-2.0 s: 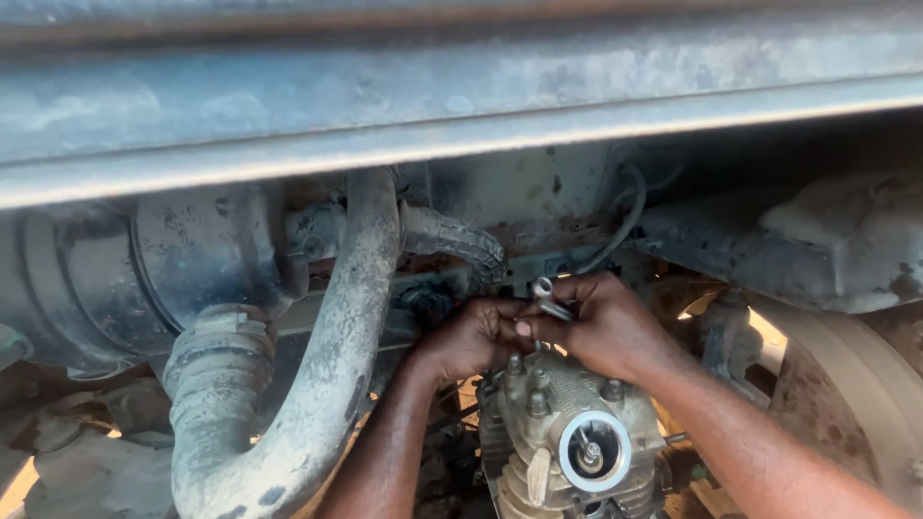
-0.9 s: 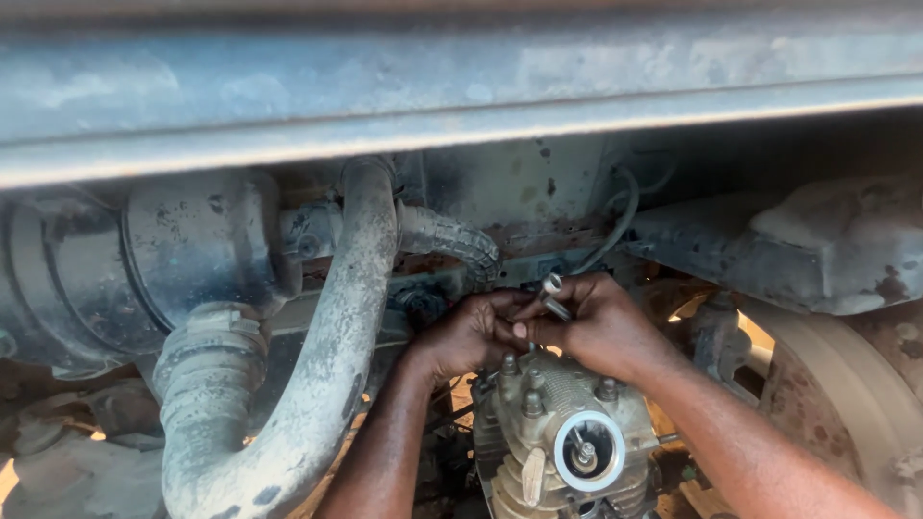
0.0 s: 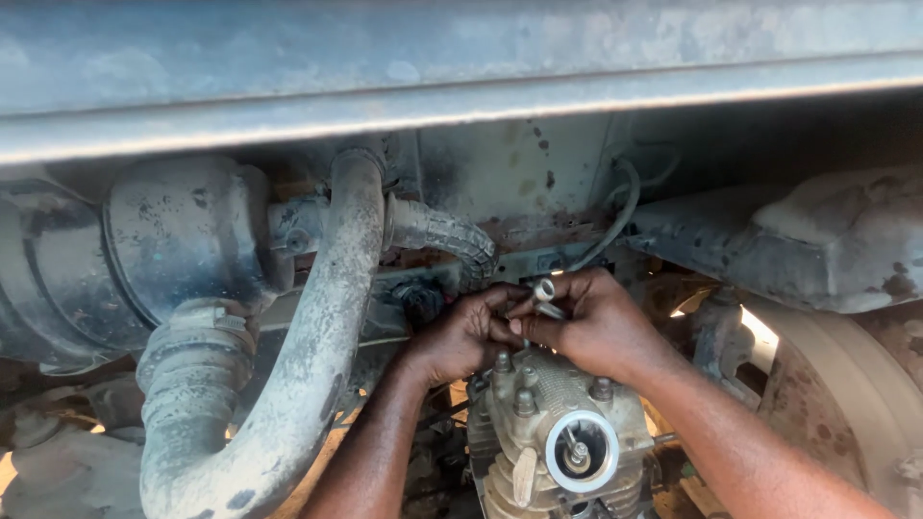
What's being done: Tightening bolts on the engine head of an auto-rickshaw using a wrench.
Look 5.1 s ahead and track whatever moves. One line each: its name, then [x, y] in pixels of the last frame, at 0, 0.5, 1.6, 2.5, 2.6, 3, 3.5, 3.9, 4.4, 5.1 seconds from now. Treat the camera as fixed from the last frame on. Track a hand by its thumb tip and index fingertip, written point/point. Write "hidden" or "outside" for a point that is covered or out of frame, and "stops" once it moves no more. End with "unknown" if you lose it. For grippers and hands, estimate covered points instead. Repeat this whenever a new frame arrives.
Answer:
silver offset ring wrench: [551, 308] [547, 306] [554, 310] [558, 300] [555, 300] [554, 300] [570, 288] [562, 293] stops
left hand: [516, 356]/[536, 301] [513, 360]/[534, 295] [517, 361]/[537, 284] [515, 359]/[535, 280] [511, 358]/[535, 277] [508, 359]/[536, 286] [519, 358]/[542, 284] [513, 361]/[541, 287] [519, 362]/[543, 285] [523, 358]/[542, 305]
right hand: [520, 331]/[516, 321] [518, 328]/[528, 322] [526, 328]/[528, 315] [524, 322]/[521, 317] [524, 324]/[521, 317] [524, 323]/[522, 316] [533, 318]/[515, 314] [531, 322]/[514, 315] [535, 323]/[517, 316] [526, 325]/[518, 318]

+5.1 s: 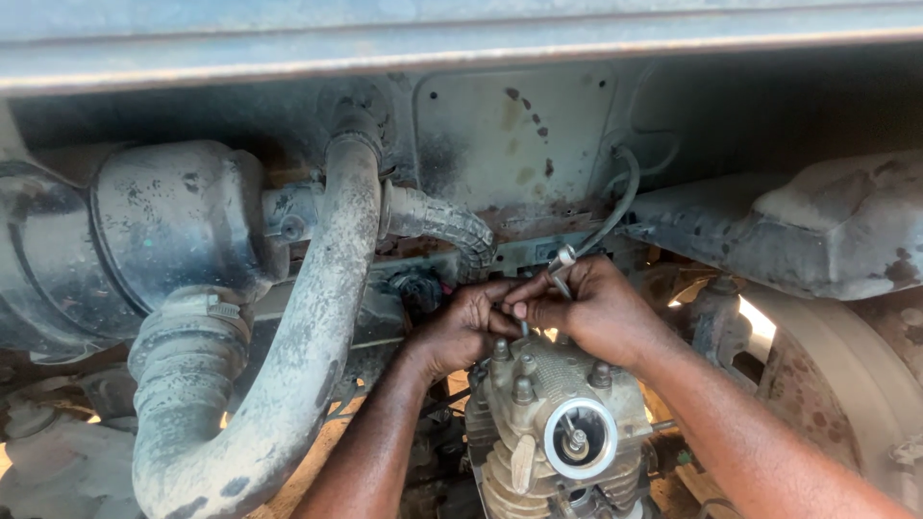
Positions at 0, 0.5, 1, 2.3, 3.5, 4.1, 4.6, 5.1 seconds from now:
silver offset ring wrench: [561, 283] [564, 294] [661, 255] [584, 313] [557, 333] stops
small bolt-like metal tool with round head: [524, 326] [527, 329] [670, 337] [502, 333] [511, 321] stops
left hand: [520, 349]/[539, 295] [514, 352]/[538, 310] [586, 265]/[598, 223] [510, 318]/[496, 290] [519, 312]/[512, 287] stops
right hand: [523, 314]/[515, 308] [525, 322]/[519, 310] [619, 265]/[608, 272] [607, 308]/[581, 297] [556, 334]/[536, 336] [560, 332]/[547, 339] [545, 328]/[529, 332] [552, 330]/[538, 332]

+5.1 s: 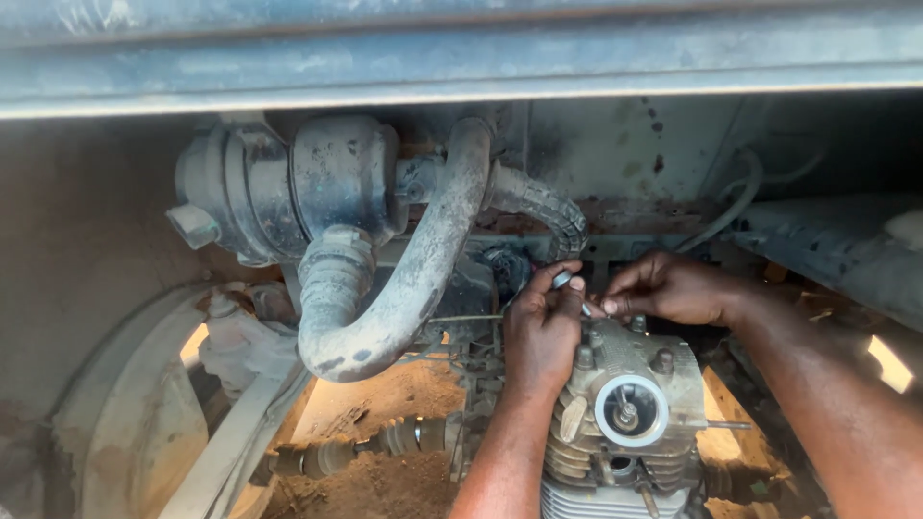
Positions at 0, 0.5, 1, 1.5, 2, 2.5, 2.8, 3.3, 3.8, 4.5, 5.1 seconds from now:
right hand: [609, 311]/[597, 312] [617, 301]/[618, 314] [616, 299]/[648, 318] [614, 302]/[605, 309] [618, 302]/[629, 315] [622, 303]/[645, 324] [617, 304]/[665, 327] [610, 299]/[625, 319] [614, 305]/[629, 326] [620, 296]/[662, 313] [624, 297]/[659, 320]

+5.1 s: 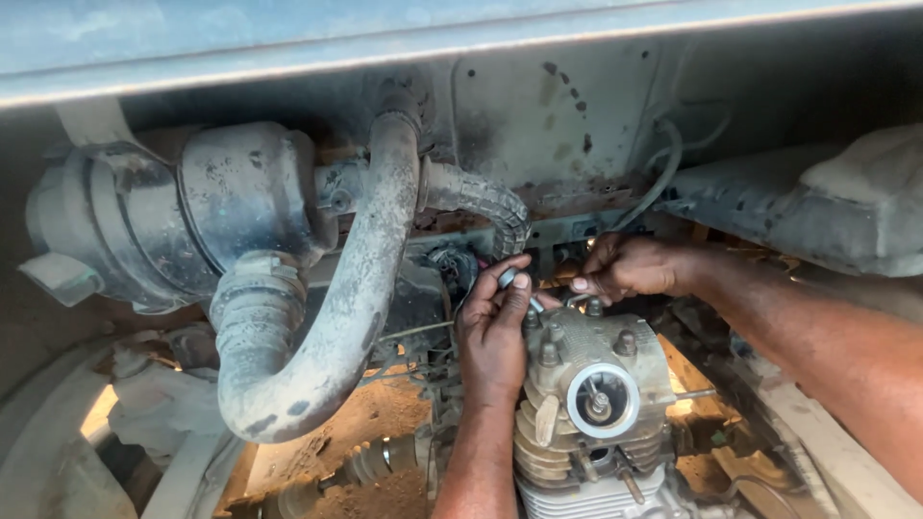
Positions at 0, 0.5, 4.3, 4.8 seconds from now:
left hand: [524, 278]/[530, 261] [520, 278]/[528, 262] [538, 329]/[542, 319] [546, 293]/[552, 268]

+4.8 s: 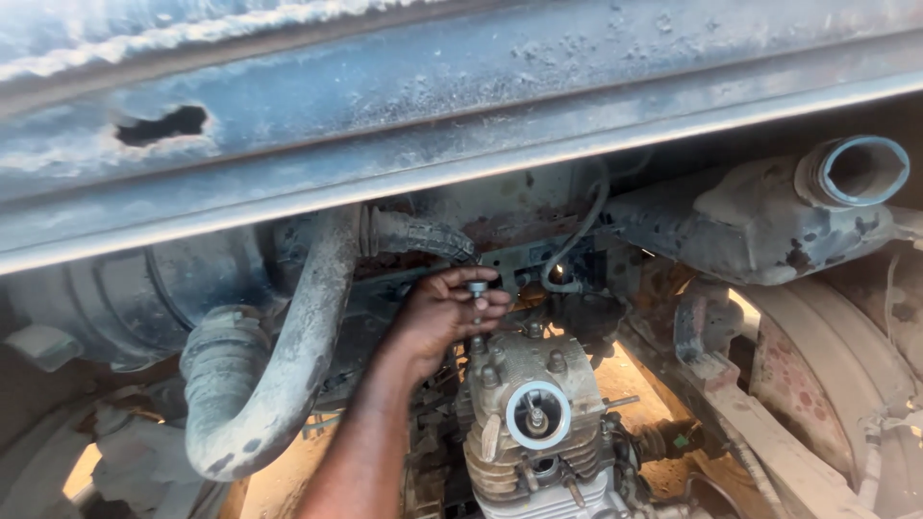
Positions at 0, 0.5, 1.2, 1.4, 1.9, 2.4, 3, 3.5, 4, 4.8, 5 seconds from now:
silver offset ring wrench: hidden hidden [656, 351] [559, 295] [530, 313] [535, 297] [532, 293] [534, 295] [527, 295] [541, 308] [545, 310]
small bolt-like metal tool with round head: [477, 297] [498, 309] [500, 304] [495, 306] [427, 300] [400, 308] [398, 301] [404, 302] [469, 304] [490, 299] [495, 301]
left hand: [495, 308]/[502, 284] [517, 316]/[502, 299] [518, 313]/[499, 303] [514, 316]/[498, 304] [443, 300]/[427, 285] [415, 304]/[401, 294] [411, 298]/[395, 290] [416, 297]/[400, 287] [468, 297]/[457, 275] [500, 303]/[487, 285] [500, 303]/[487, 285]

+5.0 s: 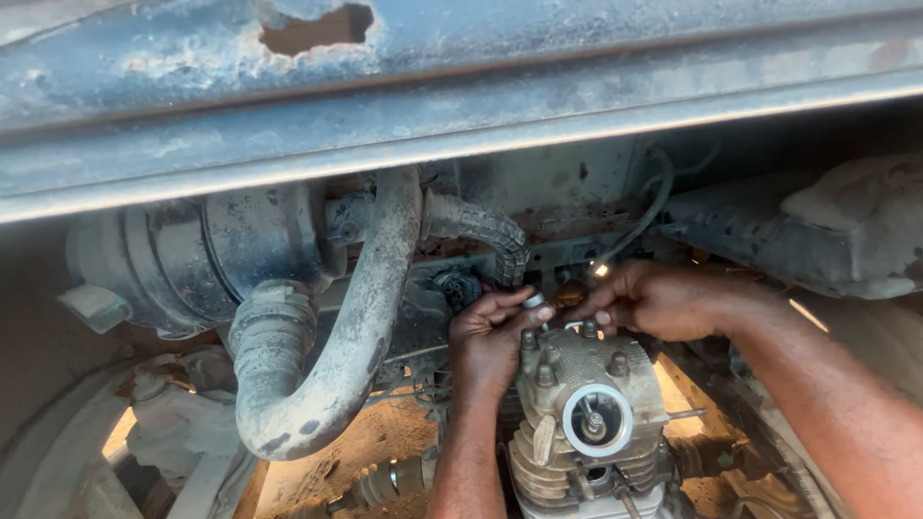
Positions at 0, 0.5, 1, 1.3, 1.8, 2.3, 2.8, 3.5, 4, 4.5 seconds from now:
silver offset ring wrench: [588, 320] [586, 322] [587, 324] [585, 320] [584, 318] [581, 319] [562, 322] hidden hidden hidden
small bolt-like metal tool with round head: [537, 307] [545, 308] [542, 310] [551, 314] stops
left hand: [542, 309]/[528, 289] [547, 316]/[537, 290] [543, 321]/[541, 293] [548, 305]/[550, 289] [549, 305]/[546, 298] [548, 308]/[548, 297] [547, 307]/[546, 297] [562, 310]/[554, 298] [550, 303]/[558, 292] [551, 305]/[558, 290]
right hand: [593, 326]/[564, 324] [591, 324]/[567, 328] [590, 329]/[560, 325] [593, 325]/[564, 325] [570, 311]/[599, 333] [566, 309]/[587, 326] [550, 309]/[555, 316] [524, 310]/[538, 316] [525, 313]/[540, 317] [543, 318]/[540, 315]

